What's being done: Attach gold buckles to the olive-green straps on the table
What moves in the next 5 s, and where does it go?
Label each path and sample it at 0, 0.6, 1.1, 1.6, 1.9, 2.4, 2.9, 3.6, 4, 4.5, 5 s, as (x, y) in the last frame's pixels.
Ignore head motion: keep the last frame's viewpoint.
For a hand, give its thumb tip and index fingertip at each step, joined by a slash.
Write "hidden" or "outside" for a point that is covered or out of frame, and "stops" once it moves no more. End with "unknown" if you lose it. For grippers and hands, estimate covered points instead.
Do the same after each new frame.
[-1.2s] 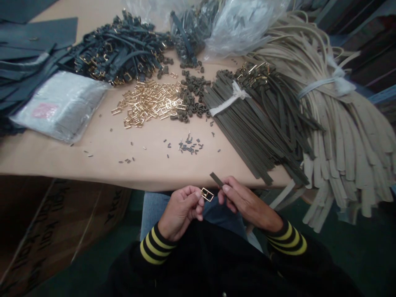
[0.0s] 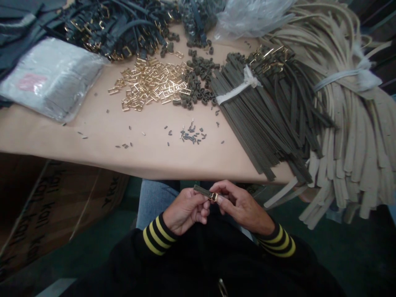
olive-green strap: (204, 192) (206, 198) (202, 192) (199, 192) (200, 193) (209, 202) (215, 205) (214, 201) (214, 200) (215, 208) (210, 209)
gold buckle: (213, 197) (214, 201) (211, 198) (211, 200) (212, 200) (215, 203) (209, 209) (208, 203) (207, 204) (206, 211) (202, 210)
left hand: (214, 197)/(210, 204) (215, 202)/(210, 198) (210, 193)/(204, 198) (210, 195)/(204, 197) (209, 196)/(205, 196) (204, 204)/(216, 203) (207, 210)/(204, 210) (209, 201)/(200, 201) (204, 199)/(207, 202) (207, 206)/(204, 205) (201, 209)/(195, 204)
right hand: (215, 199)/(211, 195) (216, 200)/(215, 201) (214, 201)/(214, 201) (213, 201)/(212, 202) (211, 199)/(211, 199) (212, 203)/(212, 200) (209, 209)/(207, 207) (210, 204)/(210, 200) (208, 204)/(210, 202) (211, 214)/(212, 214) (212, 212)/(213, 214)

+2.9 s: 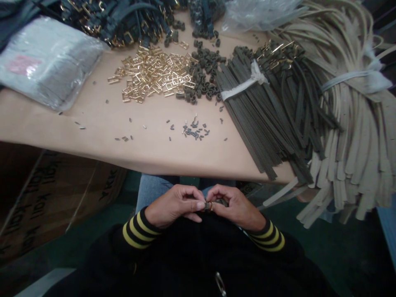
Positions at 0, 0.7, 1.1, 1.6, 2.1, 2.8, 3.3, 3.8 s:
olive-green strap: (215, 202) (214, 198) (215, 197) (216, 205) (211, 206) (201, 175) (195, 139) (196, 144)
gold buckle: (210, 206) (208, 200) (207, 200) (207, 208) (203, 206) (196, 175) (176, 153) (178, 157)
left hand: (208, 207)/(204, 207) (210, 197)/(201, 197) (205, 196)/(208, 199) (209, 203)/(204, 202) (203, 206)/(196, 200) (201, 174)/(199, 182) (180, 147)/(178, 159) (182, 153)/(179, 160)
right hand: (209, 206)/(207, 204) (211, 201)/(210, 197) (209, 201)/(211, 199) (211, 211)/(213, 211) (212, 209)/(214, 211) (211, 181)/(204, 183) (186, 100)/(188, 98) (194, 125)/(202, 136)

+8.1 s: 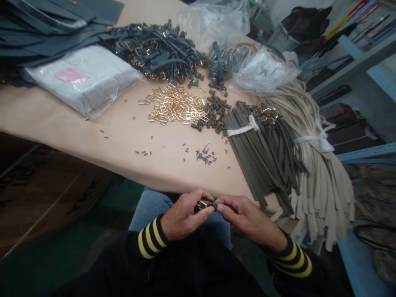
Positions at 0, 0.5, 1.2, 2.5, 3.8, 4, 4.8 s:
olive-green strap: (215, 205) (226, 202) (300, 120) hidden hidden hidden hidden
gold buckle: (202, 205) (244, 160) (288, 114) hidden hidden hidden hidden
olive keeper loop: (211, 205) (223, 203) (294, 118) hidden hidden hidden hidden
olive-green strap: hidden hidden hidden (208, 201) (209, 192) (203, 200) (200, 203)
small metal buckle prong: hidden hidden hidden (202, 195) (211, 197) (207, 204) (201, 206)
left hand: (211, 209)/(212, 206) (220, 202)/(230, 203) (209, 157)/(210, 152) (205, 187)/(199, 195) (210, 220)/(205, 234) (197, 197)/(196, 209) (198, 193)/(197, 196)
right hand: (217, 205)/(220, 217) (225, 204)/(233, 221) (300, 125)/(298, 136) (211, 211)/(212, 208) (209, 205)/(210, 203) (209, 208)/(208, 207) (201, 207)/(201, 208)

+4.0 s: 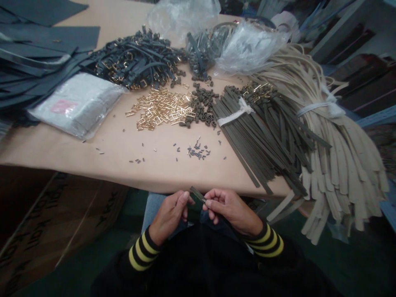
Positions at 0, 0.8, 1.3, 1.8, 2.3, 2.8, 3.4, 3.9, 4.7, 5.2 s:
olive-green strap: (199, 196) (197, 200) (196, 189) (194, 192) (195, 192) (198, 178) (202, 161) (210, 164) (211, 187) (204, 175)
small metal buckle prong: (202, 200) (198, 203) (199, 193) (195, 194) hidden hidden hidden hidden hidden hidden
olive keeper loop: hidden hidden hidden hidden hidden hidden hidden (196, 151) (207, 186) (202, 173)
left hand: (192, 194)/(194, 206) (193, 190)/(194, 194) (189, 180)/(192, 180) (189, 181)/(186, 189) (187, 179)/(186, 190) (192, 174)/(196, 173) (187, 127)/(189, 128) (196, 153)/(197, 150) (207, 183)/(203, 182) (199, 167)/(197, 175)
right hand: (204, 204)/(205, 202) (196, 204)/(199, 205) (197, 193)/(197, 197) (198, 198)/(195, 207) (197, 198)/(195, 207) (200, 177)/(204, 189) (205, 160)/(206, 173) (213, 166)/(214, 174) (210, 187)/(213, 194) (203, 175)/(208, 181)

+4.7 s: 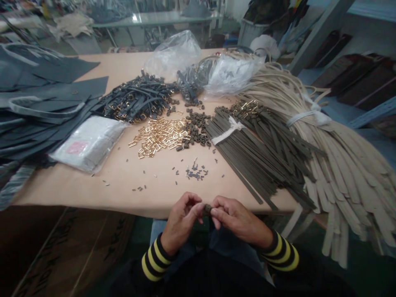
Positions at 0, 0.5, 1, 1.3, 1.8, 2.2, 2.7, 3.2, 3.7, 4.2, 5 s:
olive-green strap: (210, 210) (202, 199) (200, 178) (197, 174) (198, 176) (214, 192) (217, 207) (220, 228) (213, 233) (212, 229) (212, 233)
olive keeper loop: (207, 210) (200, 197) (199, 177) (200, 176) (201, 178) (218, 196) (222, 212) hidden hidden hidden hidden
gold buckle: hidden hidden hidden hidden hidden (197, 184) (210, 217) (211, 225) (222, 237) stops
left hand: (205, 206)/(203, 206) (197, 191)/(196, 198) (193, 169)/(193, 179) (172, 149)/(174, 151) (172, 142)/(174, 146) (193, 179)/(193, 184) (212, 217)/(210, 219) (209, 220)/(209, 226) (219, 232)/(217, 239) (220, 228)/(216, 233) (221, 234)/(218, 238)
right hand: (209, 211)/(214, 218) (201, 200)/(206, 205) (200, 179)/(204, 190) (199, 175)/(203, 185) (202, 180)/(204, 185) (211, 201)/(213, 208) (213, 217)/(219, 225) (223, 228)/(229, 242) (222, 233)/(221, 229) (219, 237)/(219, 232) (222, 239)/(222, 236)

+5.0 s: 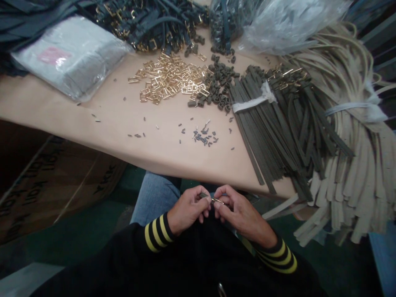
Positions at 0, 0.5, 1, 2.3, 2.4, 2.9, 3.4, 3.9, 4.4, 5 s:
olive-green strap: (206, 197) (203, 192) (201, 191) (201, 189) (201, 189) (201, 189) (199, 191) (199, 193) (203, 197) (209, 212)
gold buckle: (216, 200) (211, 197) (210, 194) (214, 200) (213, 199) (210, 198) (209, 202) (208, 202) (210, 204) (214, 215)
left hand: (215, 200)/(210, 203) (206, 191)/(203, 197) (205, 192)/(204, 194) (212, 197)/(207, 199) (212, 196)/(206, 199) (209, 192)/(204, 197) (209, 195)/(203, 199) (209, 199)/(203, 200) (207, 202)/(208, 203) (211, 211)/(208, 216)
right hand: (215, 204)/(215, 202) (213, 199)/(213, 199) (212, 196)/(214, 199) (216, 196)/(211, 203) (217, 198)/(213, 197) (212, 204)/(209, 204) (213, 205)/(208, 204) (209, 205)/(210, 204) (207, 201)/(210, 203) (207, 212)/(211, 213)

